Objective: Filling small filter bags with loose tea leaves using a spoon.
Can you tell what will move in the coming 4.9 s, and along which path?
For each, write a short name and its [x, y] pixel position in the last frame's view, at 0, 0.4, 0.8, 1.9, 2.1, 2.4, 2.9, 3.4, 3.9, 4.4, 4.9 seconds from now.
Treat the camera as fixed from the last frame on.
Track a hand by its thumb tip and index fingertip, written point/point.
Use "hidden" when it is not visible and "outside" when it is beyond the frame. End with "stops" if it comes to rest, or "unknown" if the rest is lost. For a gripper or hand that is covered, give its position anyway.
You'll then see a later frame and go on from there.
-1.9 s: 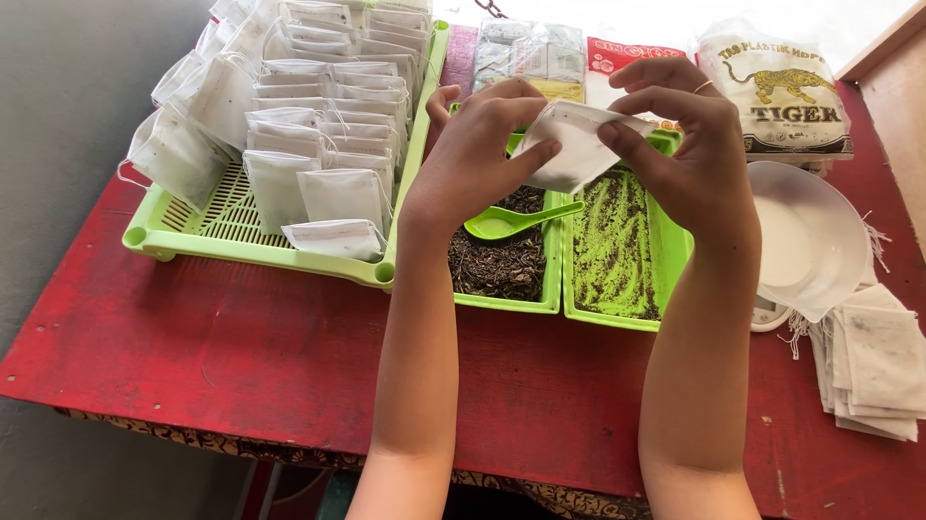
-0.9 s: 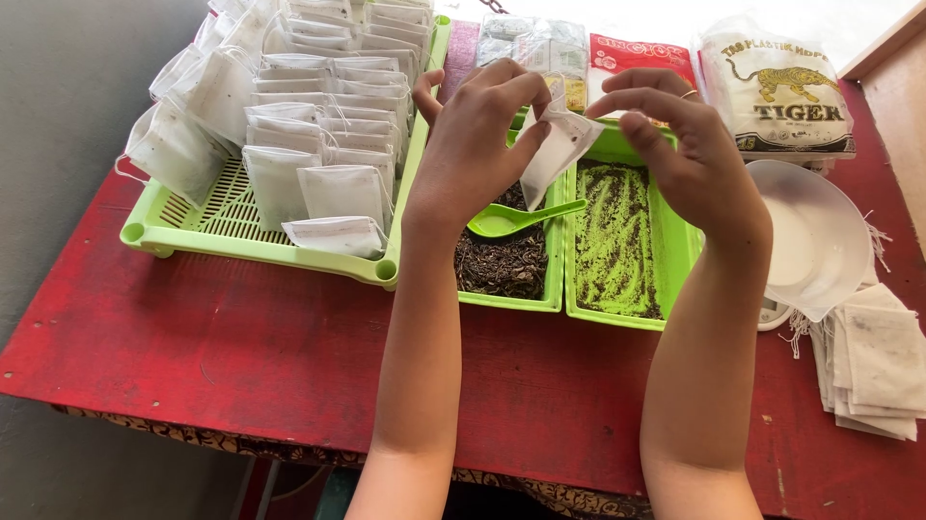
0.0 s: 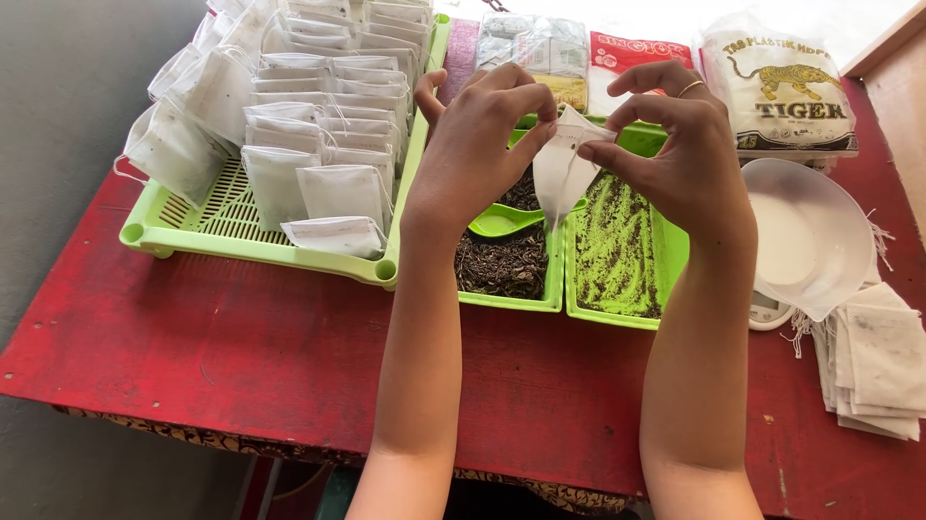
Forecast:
white drawstring filter bag: [564, 162] [557, 171] [553, 166] [495, 132] [501, 134] [510, 137] [510, 138] [489, 158] [516, 159] [496, 145] [496, 142]
green plastic spoon: [514, 220] [514, 220] [514, 220] [509, 218] [518, 193] [502, 196] [522, 210] [589, 152] [579, 96] [588, 110] [510, 215]
left hand: [551, 122]/[552, 128] [550, 125]/[551, 136] [555, 131]/[553, 136] [466, 173]/[467, 153] [469, 172]/[471, 155] [471, 167]/[483, 168] [472, 172]/[476, 172] [463, 189]/[476, 186] [516, 197]/[488, 200] [500, 177]/[480, 187] [491, 181]/[474, 169]
right hand: [578, 149]/[608, 144] [585, 141]/[590, 140] [574, 143]/[591, 136] [572, 207]/[588, 215] [567, 166]/[579, 167] [537, 172]/[544, 156] [558, 168]/[564, 165] [678, 114]/[680, 109] [684, 74]/[683, 76] [682, 85]/[675, 83] [580, 190]/[582, 197]

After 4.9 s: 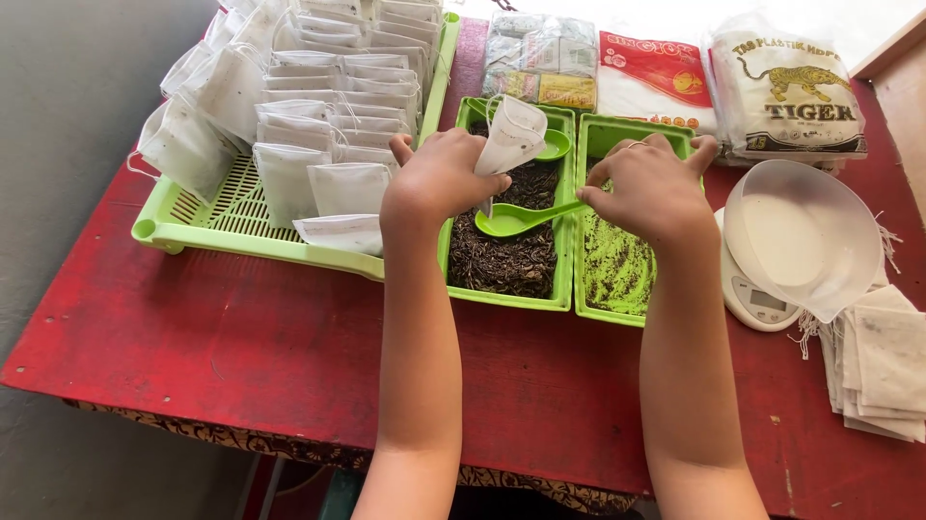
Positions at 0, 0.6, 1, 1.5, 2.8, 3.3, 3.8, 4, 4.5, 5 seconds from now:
white drawstring filter bag: [506, 144] [567, 112] [571, 131] [585, 86] [581, 120] [591, 124] [837, 179] [864, 204] [824, 208] [821, 199]
left hand: [502, 182]/[484, 170] [585, 176]/[555, 126] [559, 189]/[530, 186] [567, 168]/[551, 133] [566, 145]/[567, 138] [573, 130]/[563, 133] [797, 169]/[769, 167] [821, 182]/[812, 182] [790, 170]/[798, 179] [771, 171]/[778, 172]
right hand: [590, 193]/[591, 200] [567, 134]/[572, 128] [608, 131]/[601, 116] [591, 146]/[600, 138] [580, 148]/[577, 125] [602, 137]/[604, 119] [848, 196]/[871, 199] [894, 217]/[896, 216] [842, 225]/[842, 234] [871, 221]/[872, 213]

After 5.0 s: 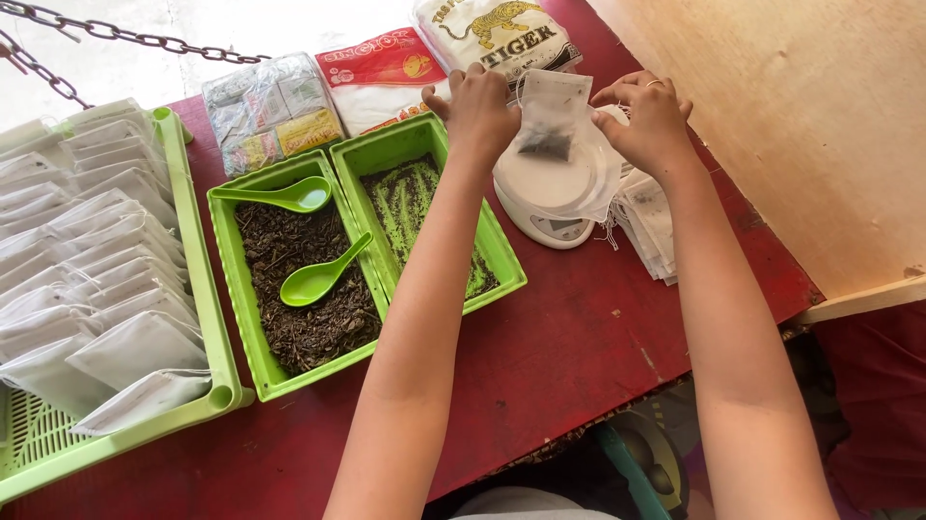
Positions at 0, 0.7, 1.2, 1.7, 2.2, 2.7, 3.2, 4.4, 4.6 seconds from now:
white drawstring filter bag: [551, 116] [550, 117] [550, 119] [555, 114] [439, 97] [178, 238] outside outside outside
left hand: [502, 113]/[509, 111] [509, 108]/[498, 109] [527, 106]/[514, 93] [530, 91]/[528, 88] [395, 85]/[386, 82] unknown
right hand: [594, 115]/[593, 107] [629, 126]/[626, 117] [586, 107]/[589, 100] [587, 93]/[593, 87] [474, 57]/[477, 50] unknown

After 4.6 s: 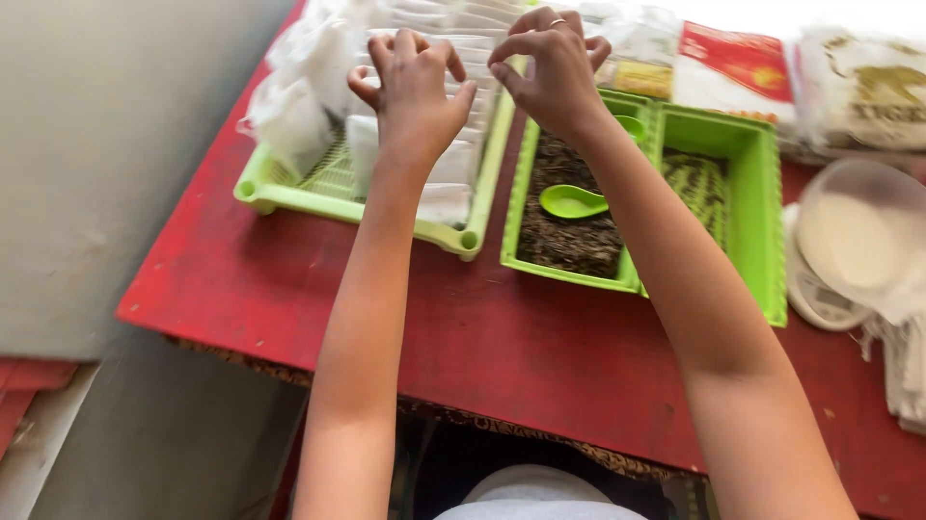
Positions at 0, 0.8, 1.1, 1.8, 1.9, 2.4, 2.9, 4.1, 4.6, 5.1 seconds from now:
white drawstring filter bag: outside outside outside outside outside [782, 83] [702, 115] [703, 145] [722, 131] [732, 139]
left hand: [471, 87]/[461, 82] outside outside outside outside/[914, 174] [700, 46]/[686, 69] [656, 91]/[642, 84] [643, 106]/[642, 107] [651, 126]/[656, 71] [673, 126]/[645, 123]
right hand: [491, 68]/[489, 69] outside outside outside outside [734, 93]/[732, 97] [708, 88]/[714, 81] [679, 141]/[682, 98] [678, 127]/[689, 117] [660, 133]/[700, 145]

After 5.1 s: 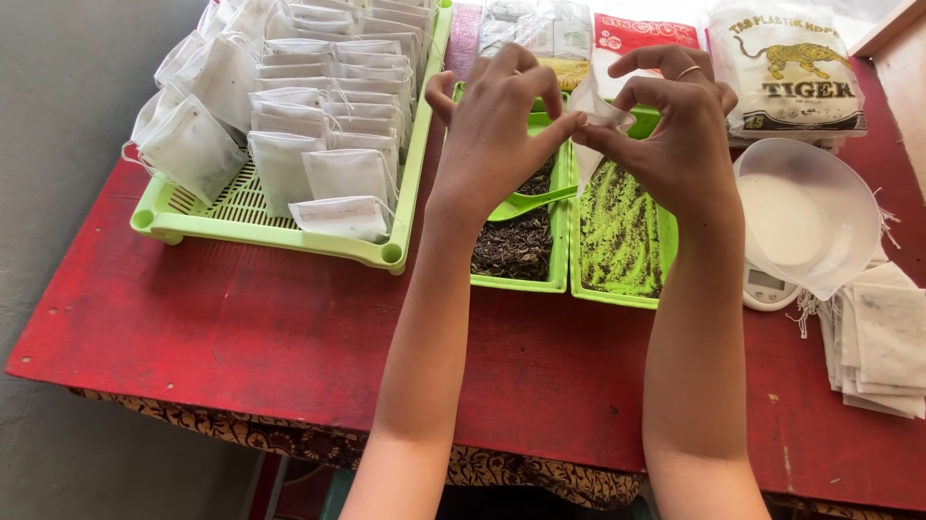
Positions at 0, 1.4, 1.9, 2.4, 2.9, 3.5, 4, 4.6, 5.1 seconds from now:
green plastic spoon: [518, 204] [518, 204] [518, 204] [518, 204] [518, 204] [512, 202] [497, 185] [509, 151] [513, 200]
white drawstring filter bag: [596, 130] [572, 131] [553, 164] [583, 145] [528, 129] [508, 125] stops
left hand: [584, 121]/[556, 120] [587, 138]/[568, 99] [593, 160]/[565, 115] [543, 208]/[517, 117] [520, 165]/[530, 130] [488, 159]/[493, 143] [482, 150]/[492, 152] stops
right hand: [573, 129]/[613, 138] [598, 114]/[599, 105] [592, 123]/[596, 116] [635, 90]/[641, 86] [585, 129]/[584, 108] [551, 193]/[578, 198] [548, 160]/[543, 150] [547, 140]/[557, 127] [541, 188]/[544, 187]

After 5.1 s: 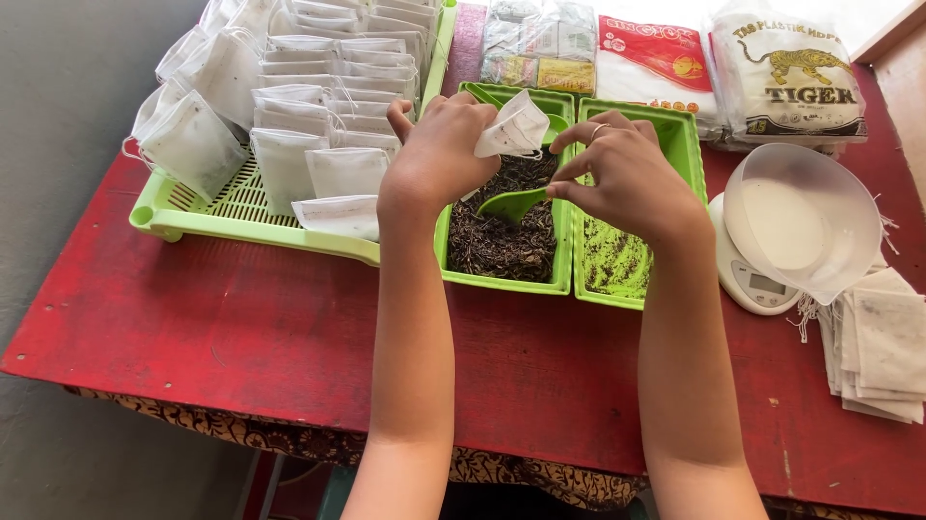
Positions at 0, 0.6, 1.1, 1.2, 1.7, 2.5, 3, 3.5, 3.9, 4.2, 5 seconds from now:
green plastic spoon: [519, 202] [560, 185] [598, 149] [599, 145] [579, 95] [518, 201] stops
white drawstring filter bag: [511, 130] [503, 134] [499, 160] [510, 169] [516, 153] [512, 116] [560, 111] [583, 101] [607, 93] [583, 82] [586, 60]
left hand: [487, 157]/[492, 153] [466, 157]/[483, 159] [465, 183]/[479, 179] [471, 186]/[486, 183] [530, 176]/[504, 169] [523, 138]/[500, 124] [580, 159]/[543, 107] [563, 164]/[518, 154] [558, 138]/[559, 125] [546, 132]/[552, 139] [571, 127]/[562, 126]
right hand: [548, 190]/[550, 190] [616, 137]/[611, 151] [683, 93]/[682, 115] [676, 93]/[682, 122] [651, 76]/[646, 82] [558, 166]/[570, 183] [566, 123]/[577, 111] [621, 93]/[613, 84] [585, 126]/[596, 100] [583, 123]/[579, 89] [588, 124]/[593, 96]

